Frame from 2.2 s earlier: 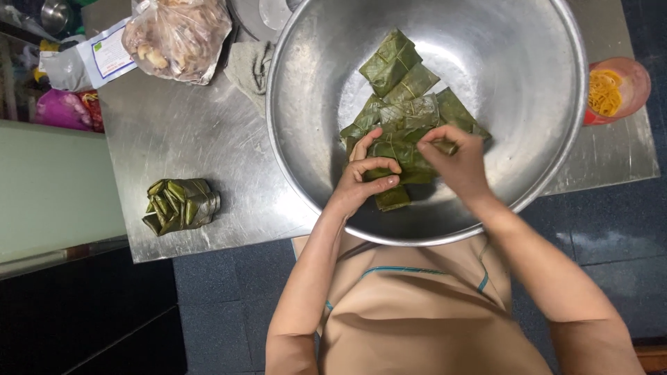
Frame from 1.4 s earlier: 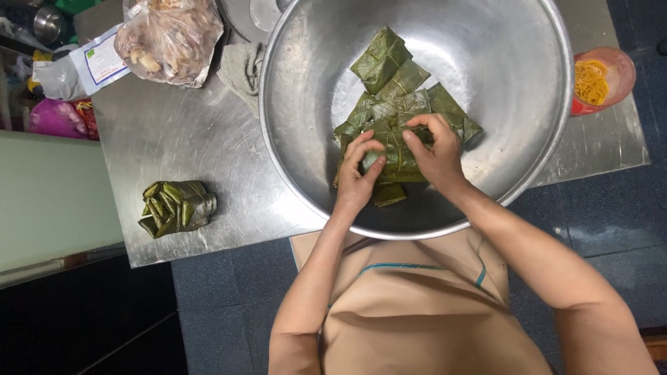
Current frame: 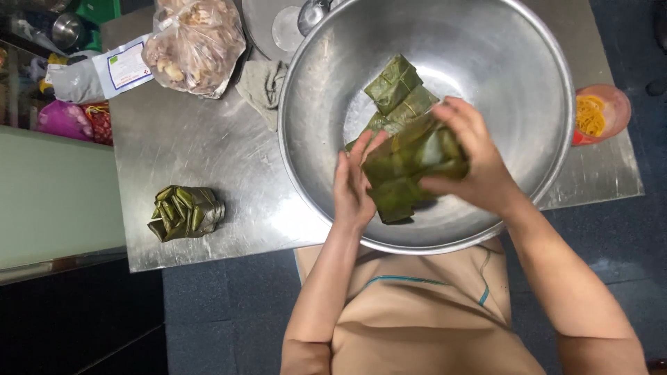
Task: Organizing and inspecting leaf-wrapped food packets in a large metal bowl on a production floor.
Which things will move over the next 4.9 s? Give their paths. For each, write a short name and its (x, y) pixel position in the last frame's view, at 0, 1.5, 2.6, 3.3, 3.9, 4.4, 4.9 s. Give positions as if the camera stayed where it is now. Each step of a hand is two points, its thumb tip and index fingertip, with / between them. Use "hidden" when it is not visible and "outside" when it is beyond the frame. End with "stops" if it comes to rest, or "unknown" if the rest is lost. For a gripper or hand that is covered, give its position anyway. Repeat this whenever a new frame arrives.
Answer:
large bundle of leaf-wrapped packets: (415, 161) (404, 197) (399, 194) (399, 194) (405, 198) (407, 199) (400, 192)
left hand: (342, 153)/(373, 133) (358, 161)/(397, 148) (357, 165)/(402, 158) (361, 168)/(404, 164) (358, 165)/(402, 153) (362, 167)/(403, 153) (353, 164)/(394, 148)
right hand: (424, 183)/(435, 110) (451, 171)/(439, 151) (431, 196)/(416, 175) (414, 204)/(414, 176) (411, 200)/(425, 182) (403, 200)/(430, 192) (425, 197)/(441, 157)

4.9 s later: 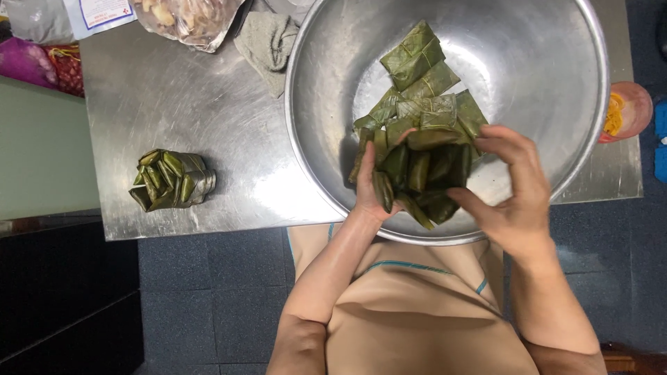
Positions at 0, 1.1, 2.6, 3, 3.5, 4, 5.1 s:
large bundle of leaf-wrapped packets: (422, 177) (434, 151) (408, 176) (400, 173) (394, 172) (393, 170) (397, 167)
dark green leaf-wrapped packet: hidden (483, 114) (453, 177) (446, 175) (441, 175) (440, 175) (445, 160)
left hand: (370, 142)/(415, 128) (450, 144)/(446, 92) (405, 158)/(391, 156) (386, 189)/(378, 182) (382, 178)/(377, 176) (386, 179)/(380, 179) (386, 180)/(384, 182)
right hand: (453, 186)/(480, 143) (501, 123)/(501, 101) (451, 160)/(453, 145) (441, 174)/(440, 150) (438, 180)/(436, 155) (437, 181)/(434, 155) (443, 172)/(437, 142)

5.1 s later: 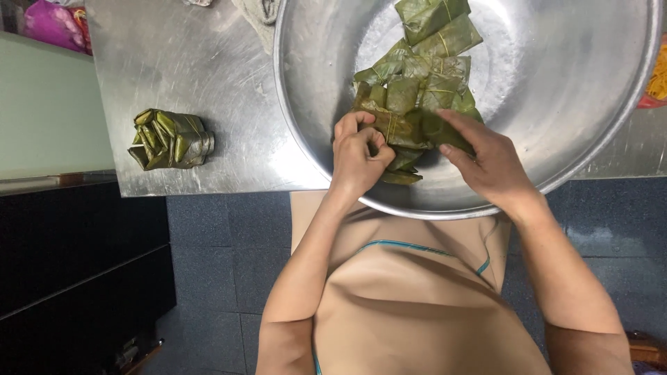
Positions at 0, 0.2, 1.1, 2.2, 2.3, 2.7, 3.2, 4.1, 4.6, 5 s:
large bundle of leaf-wrapped packets: (394, 138) (394, 138) (389, 143) (390, 123) (396, 126) (398, 148) (382, 154) (384, 164) stops
dark green leaf-wrapped packet: (443, 131) (425, 138) (399, 140) hidden hidden hidden hidden hidden hidden hidden
left hand: (381, 151)/(379, 154) (377, 149)/(378, 151) (379, 151)/(379, 151) (328, 106)/(364, 98) (337, 95)/(386, 87) (329, 116)/(382, 94) (335, 123)/(373, 110) (341, 128)/(379, 110) (344, 130)/(383, 107) (345, 131)/(385, 107)
right hand: (440, 144)/(436, 110) (445, 153)/(424, 130) (382, 151)/(385, 112) (384, 181)/(404, 73) (386, 215)/(397, 91) (399, 211)/(424, 99) (408, 189)/(424, 156) (413, 196)/(417, 175) (414, 195)/(409, 184) (421, 178)/(387, 175)

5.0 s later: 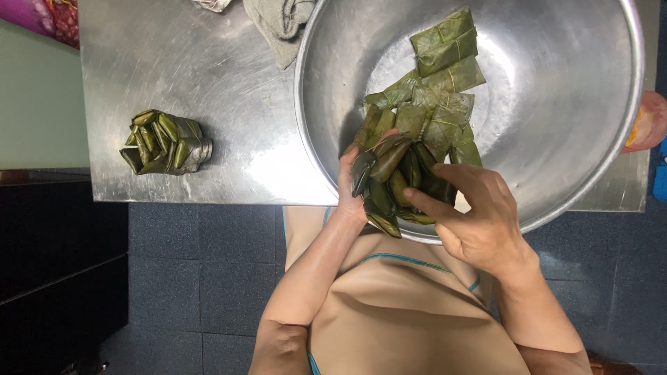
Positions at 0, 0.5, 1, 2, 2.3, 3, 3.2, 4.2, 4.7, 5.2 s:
large bundle of leaf-wrapped packets: (401, 184) (404, 178) (430, 178) (196, 166) (213, 143) (229, 139) stops
pair of leaf-wrapped packets: (384, 130) (384, 130) (384, 130) (384, 130) (384, 130) (372, 128) (375, 128) (388, 142) (398, 138) (414, 127)
olive leaf-wrapped packet: (442, 130) (442, 130) (442, 130) (442, 130) (442, 130) (431, 128) (440, 128) (442, 144) stops
left hand: (357, 148)/(396, 129) (359, 144)/(395, 130) (378, 154)/(399, 136) (209, 179)/(165, 173) (236, 152)/(181, 173) (385, 146)/(369, 104) (383, 148)/(363, 103) (399, 147)/(384, 126) (408, 149)/(395, 127) (423, 125)/(422, 86)
right hand: (448, 200)/(414, 195) (414, 225)/(404, 181) (457, 246)/(486, 136) (506, 166)/(531, 127) (503, 172)/(518, 141) (416, 154)/(445, 96) (441, 150)/(463, 93) (632, 104)/(631, 104) (610, 136)/(622, 129) (616, 122)/(637, 137)

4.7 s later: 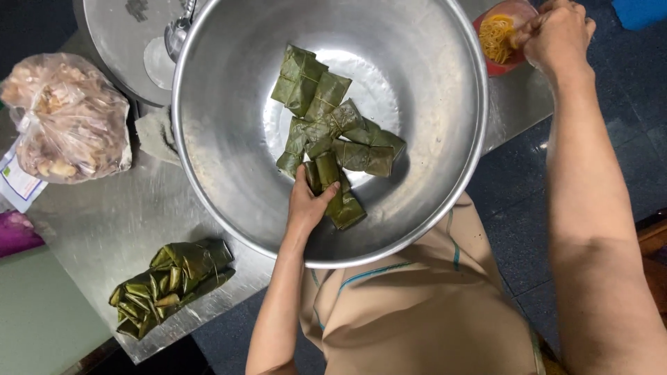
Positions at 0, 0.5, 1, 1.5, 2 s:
pair of leaf-wrapped packets: (323, 179) (316, 178) (303, 184) (303, 184) (305, 171)
olive leaf-wrapped packet: (364, 158) (364, 158) (363, 158) (330, 173) (348, 149)
yellow rubber band: hidden (510, 34) (476, 69) (345, 179) (330, 158)
left hand: (337, 183)/(319, 168) (326, 168)/(303, 140) (393, 167)/(376, 131) (349, 185)/(343, 192) (327, 181)/(282, 152)
right hand: (517, 41)/(523, 29) (511, 30)/(537, 31) (469, 75)/(481, 91) (380, 201)/(338, 172) (364, 168)/(340, 122)

